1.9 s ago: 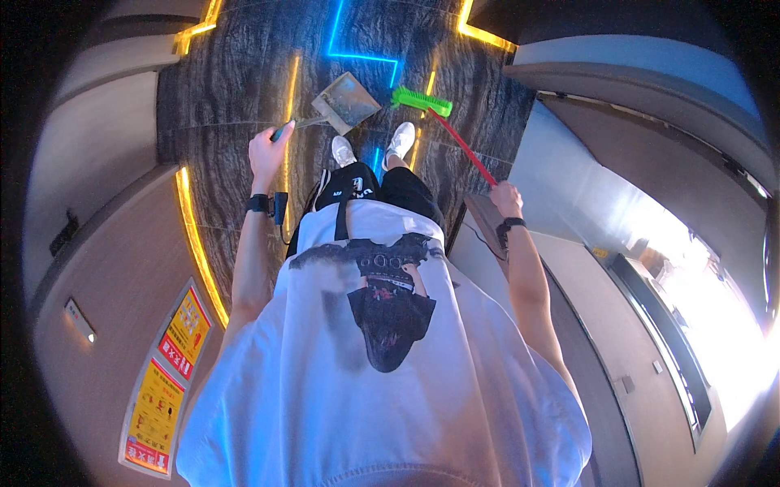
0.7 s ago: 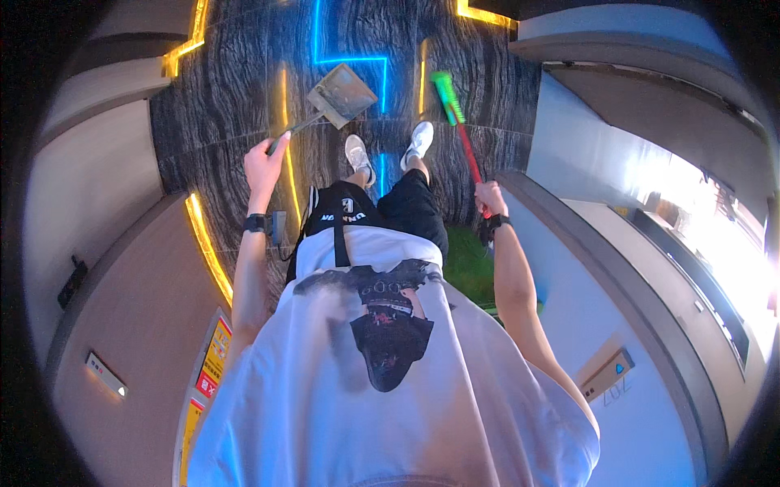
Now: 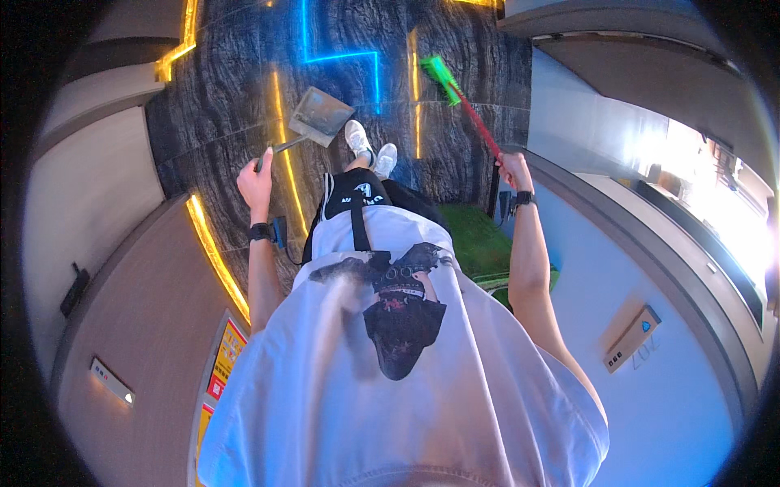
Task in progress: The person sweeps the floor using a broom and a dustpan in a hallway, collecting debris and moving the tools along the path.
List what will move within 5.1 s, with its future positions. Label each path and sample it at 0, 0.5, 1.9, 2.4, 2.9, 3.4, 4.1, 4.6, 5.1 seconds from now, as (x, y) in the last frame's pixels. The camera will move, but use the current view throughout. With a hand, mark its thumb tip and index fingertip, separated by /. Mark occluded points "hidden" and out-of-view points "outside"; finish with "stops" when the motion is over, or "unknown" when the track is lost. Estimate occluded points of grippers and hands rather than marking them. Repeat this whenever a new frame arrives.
green broom with red handle: (459, 97) (473, 78) (371, 106) (336, 163) (268, 106) (248, 130) (346, 157) (416, 156) (488, 147)
gray long-handled dustpan: (318, 118) (318, 132) (258, 193) (245, 195) (235, 192) (234, 190) (229, 208) (262, 190) (321, 157)
left hand: (271, 150)/(258, 159) (262, 182)/(257, 195) (243, 229)/(241, 237) (234, 221)/(236, 229) (230, 221)/(230, 229) (236, 226)/(236, 237) (232, 243)/(233, 251) (243, 237)/(239, 241) (258, 210)/(254, 216)
right hand: (500, 150)/(497, 162) (480, 122)/(482, 131) (390, 157)/(396, 162) (397, 235)/(401, 238) (323, 152)/(335, 156) (313, 153)/(322, 150) (431, 201)/(445, 204) (439, 203)/(439, 211) (482, 191)/(478, 193)

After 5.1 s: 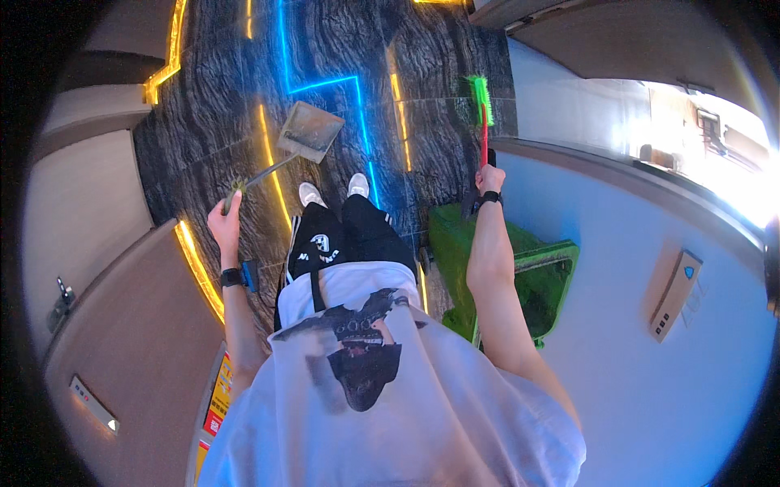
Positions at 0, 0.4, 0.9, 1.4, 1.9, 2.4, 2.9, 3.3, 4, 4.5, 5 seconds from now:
green broom with red handle: (484, 119) (480, 120) (506, 119) (499, 131) (458, 141) (489, 149) (390, 170) (320, 197) (337, 178) (311, 187) (341, 146)
gray long-handled dustpan: (307, 134) (337, 125) (337, 129) (347, 123) (353, 122) (335, 144) (269, 201) (221, 249) (222, 261) (219, 267) (203, 272)
left hand: (238, 193)/(235, 203) (270, 182)/(265, 187) (270, 181)/(264, 193) (266, 174)/(263, 187) (264, 166)/(258, 184) (250, 202)/(249, 213) (221, 252)/(220, 257) (207, 284)/(206, 292) (205, 308)/(208, 312) (195, 317)/(198, 321) (183, 330)/(187, 332)
right hand: (485, 168)/(481, 170) (467, 161)/(464, 166) (488, 159)/(486, 162) (468, 164)/(468, 165) (463, 206)/(459, 208) (478, 187)/(478, 190) (391, 215)/(390, 223) (351, 235)/(352, 242) (353, 210)/(355, 214) (357, 224)/(356, 231) (353, 184)/(356, 190)

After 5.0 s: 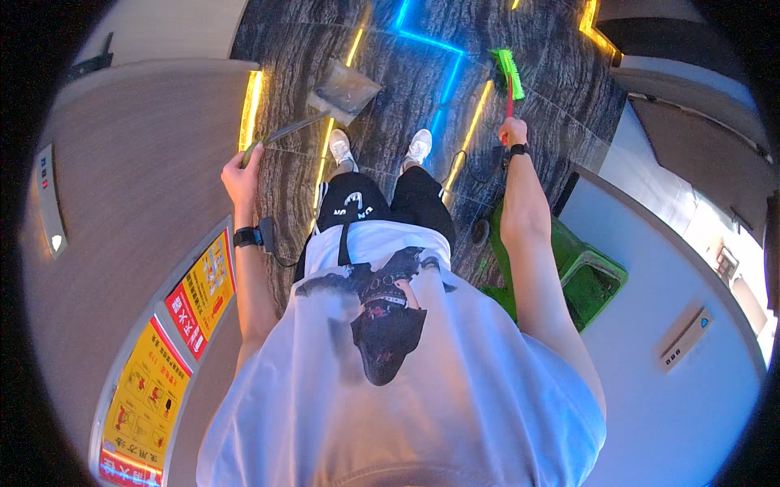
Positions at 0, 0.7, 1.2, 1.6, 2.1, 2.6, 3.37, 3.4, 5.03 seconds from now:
green broom with red handle: (509, 89) (377, 107) (398, 83) (405, 94) (388, 95) (393, 76) (382, 114) (379, 116) (374, 130)
gray long-handled dustpan: (341, 96) (263, 119) (266, 115) (271, 119) (266, 127) (265, 120) (278, 123) (278, 124) (260, 163)
left hand: (256, 148)/(252, 158) (239, 156)/(235, 164) (232, 160)/(231, 167) (239, 160)/(236, 166) (239, 164)/(235, 173) (235, 161)/(232, 170) (240, 163)/(236, 168) (239, 164)/(236, 169) (226, 197)/(224, 201)
right hand: (499, 124)/(499, 130) (403, 169)/(401, 177) (422, 146)/(420, 155) (433, 158)/(433, 164) (406, 156)/(412, 172) (414, 140)/(418, 158) (399, 186)/(402, 193) (399, 189)/(402, 196) (400, 204)/(413, 208)

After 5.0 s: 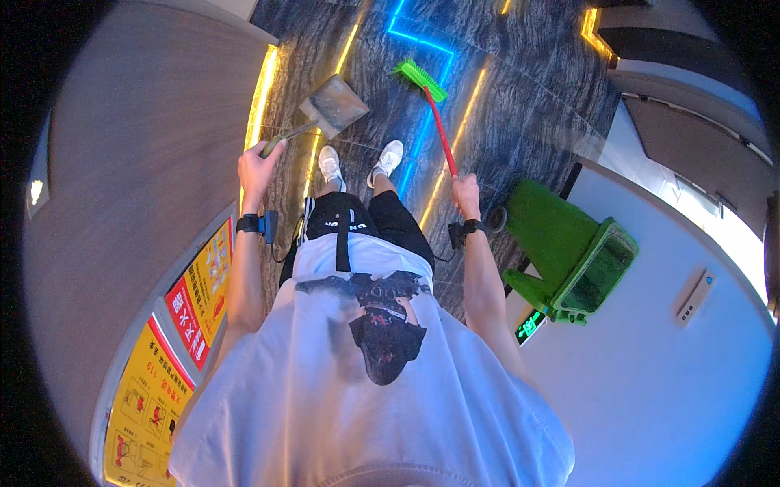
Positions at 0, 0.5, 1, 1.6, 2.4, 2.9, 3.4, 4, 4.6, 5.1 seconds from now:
green broom with red handle: (431, 102) (466, 62) (444, 110) (476, 72) (422, 149) (445, 139) (511, 90) (462, 155) (530, 118) (539, 118)
gray long-handled dustpan: (331, 108) (352, 101) (369, 103) (390, 95) (346, 145) (353, 163) (389, 145) (407, 143) (451, 138) (481, 134)
left hand: (284, 142)/(274, 150) (295, 140)/(285, 149) (318, 129)/(302, 139) (335, 124)/(320, 131) (306, 172)/(296, 178) (313, 182)/(300, 185) (336, 178)/(320, 182) (369, 163)/(354, 165) (400, 155)/(380, 158) (436, 157)/(415, 161)
right hand: (455, 176)/(465, 181) (479, 109)/(480, 118) (471, 181)/(470, 190) (493, 130)/(491, 143) (455, 216)/(454, 228) (476, 205)/(474, 219) (512, 138)/(513, 143) (495, 217)/(500, 220) (537, 169)/(535, 180) (544, 166)/(541, 172)

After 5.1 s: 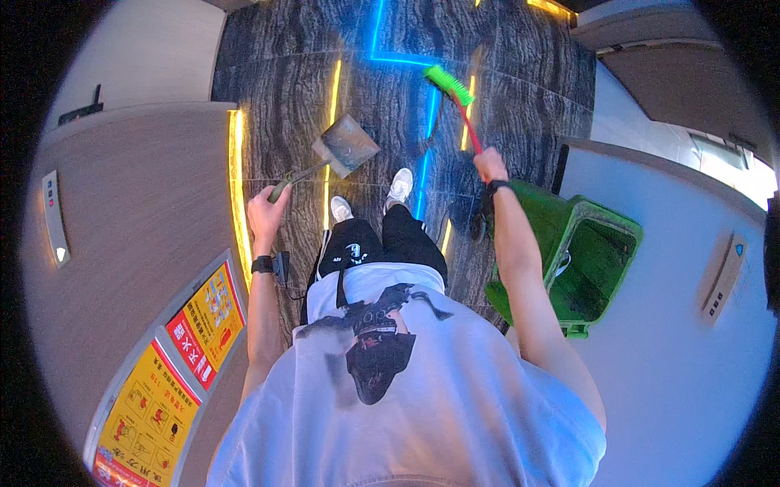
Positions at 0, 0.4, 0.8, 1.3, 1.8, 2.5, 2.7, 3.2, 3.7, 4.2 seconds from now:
green broom with red handle: (458, 103) (448, 144) (499, 108) (502, 111) (462, 159) (469, 181) (425, 196) (383, 210) (460, 216) (410, 212)
gray long-handled dustpan: (344, 147) (371, 146) (388, 134) (389, 131) (377, 147) (325, 186) (302, 205) (277, 228) (278, 227) (258, 224)
left hand: (289, 186)/(279, 194) (311, 165)/(297, 172) (311, 163)/(299, 173) (327, 157)/(316, 165) (321, 157)/(308, 166) (273, 211)/(267, 212) (262, 225)/(258, 227) (250, 245)/(247, 246) (230, 256)/(227, 261) (218, 252)/(215, 254)
right hand: (480, 157)/(480, 165) (490, 209)/(494, 218) (507, 155)/(508, 163) (504, 169)/(501, 177) (496, 222)/(494, 232) (460, 233)/(461, 243) (419, 250)/(421, 256) (409, 266)/(407, 275) (460, 254)/(460, 261) (407, 253)/(410, 257)

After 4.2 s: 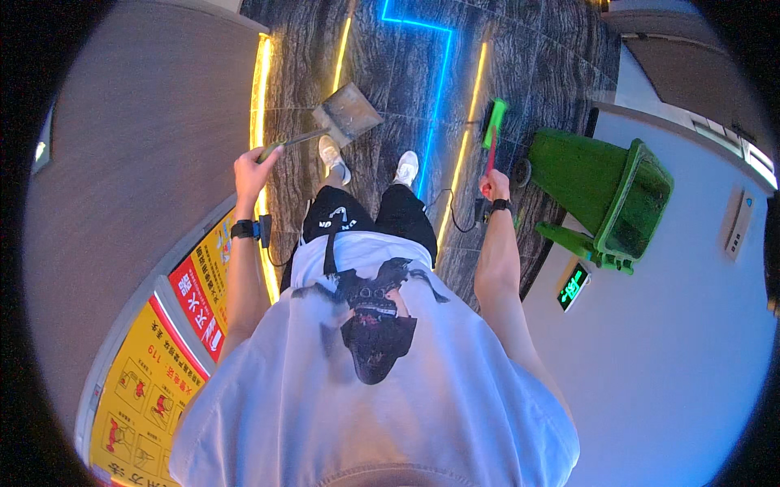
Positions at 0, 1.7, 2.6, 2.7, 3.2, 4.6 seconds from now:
green broom with red handle: (494, 135) (325, 98) outside (359, 0) (307, 59) (293, 38)
gray long-handled dustpan: (345, 116) (241, 115) (230, 102) (232, 99) (227, 102) (220, 108)
left hand: (279, 149)/(268, 158) (215, 145)/(213, 154) (204, 150)/(203, 161) (204, 148)/(203, 159) (209, 153)/(209, 164) (187, 174)/(209, 174)
right hand: (487, 178)/(492, 181) (356, 140)/(358, 148) (387, 28)/(390, 34) (394, 45)/(396, 47) (369, 93)/(380, 106) (364, 54)/(375, 54)

